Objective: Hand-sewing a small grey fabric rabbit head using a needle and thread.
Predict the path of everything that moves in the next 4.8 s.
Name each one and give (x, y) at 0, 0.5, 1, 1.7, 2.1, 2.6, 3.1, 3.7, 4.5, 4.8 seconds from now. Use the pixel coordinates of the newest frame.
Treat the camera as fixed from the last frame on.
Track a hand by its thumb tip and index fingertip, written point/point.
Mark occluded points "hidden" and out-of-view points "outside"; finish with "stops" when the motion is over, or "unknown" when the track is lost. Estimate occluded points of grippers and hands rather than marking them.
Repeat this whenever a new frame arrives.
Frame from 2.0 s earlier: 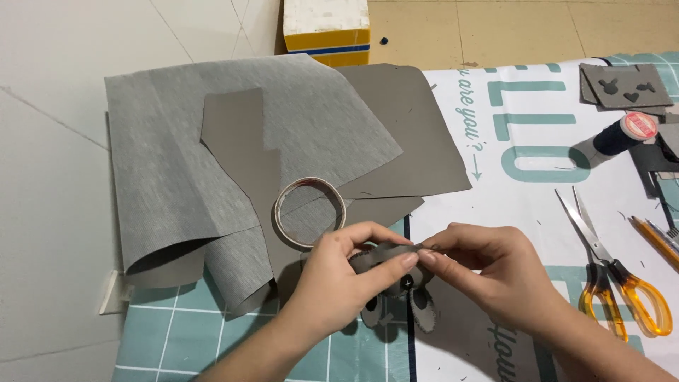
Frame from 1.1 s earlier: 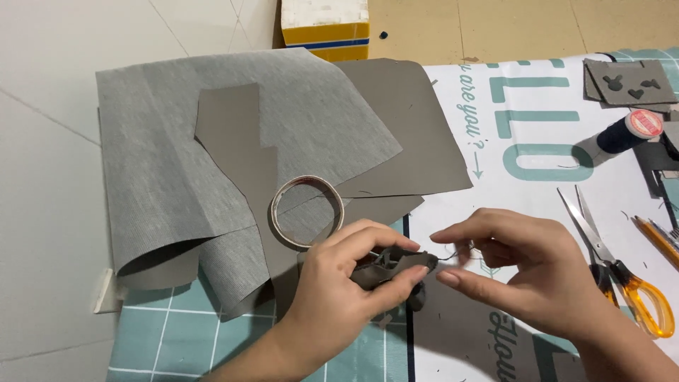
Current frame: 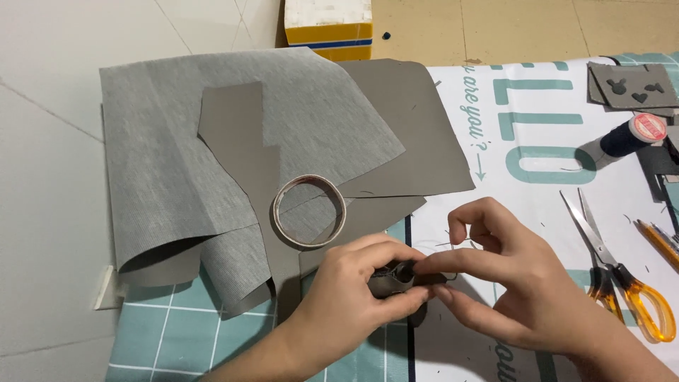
grey fabric rabbit head: (397, 279) (402, 283) (408, 280) (416, 302) (419, 309) (417, 303) (416, 312) (413, 302) (413, 293) (413, 292)
sewing needle with dark thread: (451, 277) hidden hidden hidden hidden hidden hidden (461, 334) (446, 337) (452, 340)
left hand: (427, 291)/(429, 268) (426, 295)/(423, 278) (440, 304)/(433, 253) (429, 309)/(425, 290) (433, 318)/(425, 302) (427, 308)/(422, 296) (428, 307)/(425, 295) (423, 305)/(428, 282) (423, 297)/(427, 269) (422, 294)/(421, 271)
right hand: (441, 288)/(419, 270) (434, 289)/(420, 268) (445, 271)/(442, 282) (435, 299)/(455, 317) (441, 330)/(441, 328) (447, 307)/(452, 314) (434, 341)/(412, 319) (449, 311)/(443, 301) (431, 301)/(443, 291) (451, 298)/(446, 291)

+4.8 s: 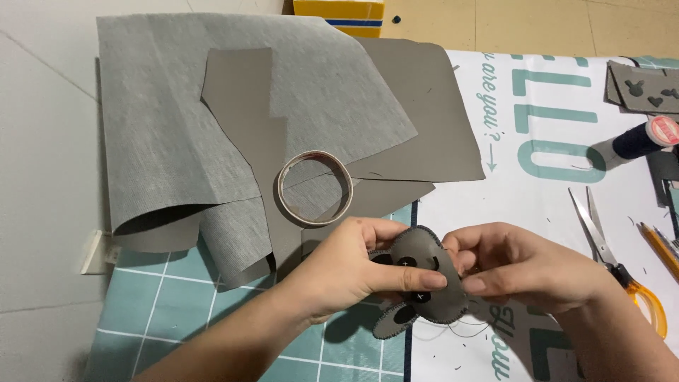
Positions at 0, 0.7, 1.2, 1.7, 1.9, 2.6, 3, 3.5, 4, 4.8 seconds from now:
grey fabric rabbit head: (426, 278) (416, 271) (407, 248) (410, 262) (412, 263) (415, 276) (412, 259) (410, 276) (402, 250) (414, 257)
sewing needle with dark thread: (463, 329) (459, 309) hidden hidden hidden hidden (464, 241) (432, 252) (621, 182) (472, 254)
left hand: (442, 281)/(437, 258) (439, 269)/(432, 255) (419, 231)/(401, 225) (426, 249)/(427, 243) (430, 255)/(432, 242) (448, 276)/(433, 258) (431, 243)/(425, 245) (425, 257)/(426, 252) (411, 228)/(405, 232) (436, 249)/(443, 245)
right hand: (464, 287)/(458, 280) (446, 286)/(456, 274) (438, 238)/(436, 245) (440, 256)/(441, 242) (442, 266)/(435, 246) (449, 267)/(446, 271) (442, 254)/(443, 229) (438, 261)/(438, 254) (662, 153)/outside (451, 258)/(449, 255)

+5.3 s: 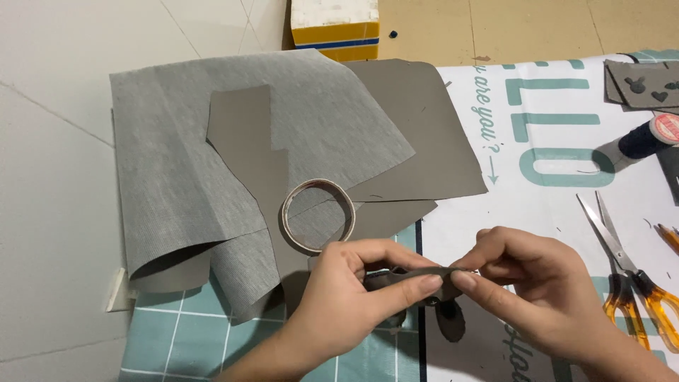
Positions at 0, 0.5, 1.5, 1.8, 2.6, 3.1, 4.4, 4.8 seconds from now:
grey fabric rabbit head: (418, 286) (416, 295) (424, 291) (424, 292) (423, 296) (424, 298) (424, 289) (413, 272)
left hand: (438, 281)/(438, 272) (437, 286)/(433, 275) (435, 270)/(430, 279) (422, 257)/(431, 275) (433, 280)/(432, 281) (431, 280)/(425, 293) (435, 282)/(432, 282) (426, 265)/(427, 261)
right hand: (460, 279)/(458, 283) (449, 278)/(448, 286) (455, 269)/(458, 287) (454, 273)/(459, 292) (450, 274)/(450, 288) (450, 278)/(449, 288) (479, 212)/(508, 262) (497, 243)/(456, 199)

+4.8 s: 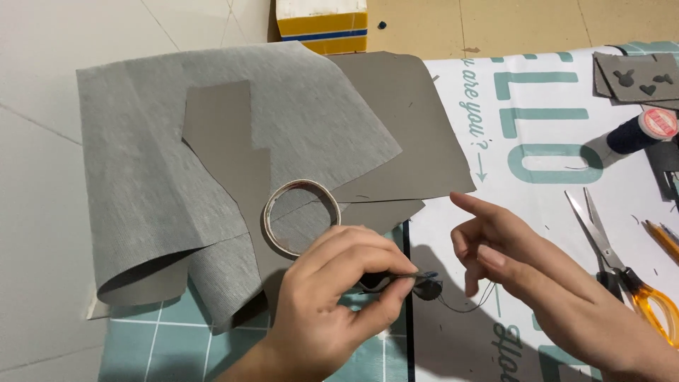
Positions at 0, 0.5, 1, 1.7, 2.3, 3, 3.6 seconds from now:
grey fabric rabbit head: (395, 282) (392, 296) (388, 301) (421, 306) (421, 302) (412, 350) (394, 333)
sewing needle with dark thread: (472, 302) (458, 297) (450, 266) (484, 291) (461, 323) (446, 320) (424, 296)
left hand: (408, 274)/(409, 270) (411, 289)/(410, 288) (412, 292)/(412, 290) (418, 307)/(430, 317) (409, 303)/(427, 322) (421, 324)/(421, 325) (411, 304)/(406, 301)
right hand: (483, 246)/(442, 199) (460, 251)/(425, 223) (473, 262)/(458, 250) (500, 291)/(474, 306) (492, 293)/(473, 303) (458, 307)/(454, 312) (438, 298)/(428, 296)

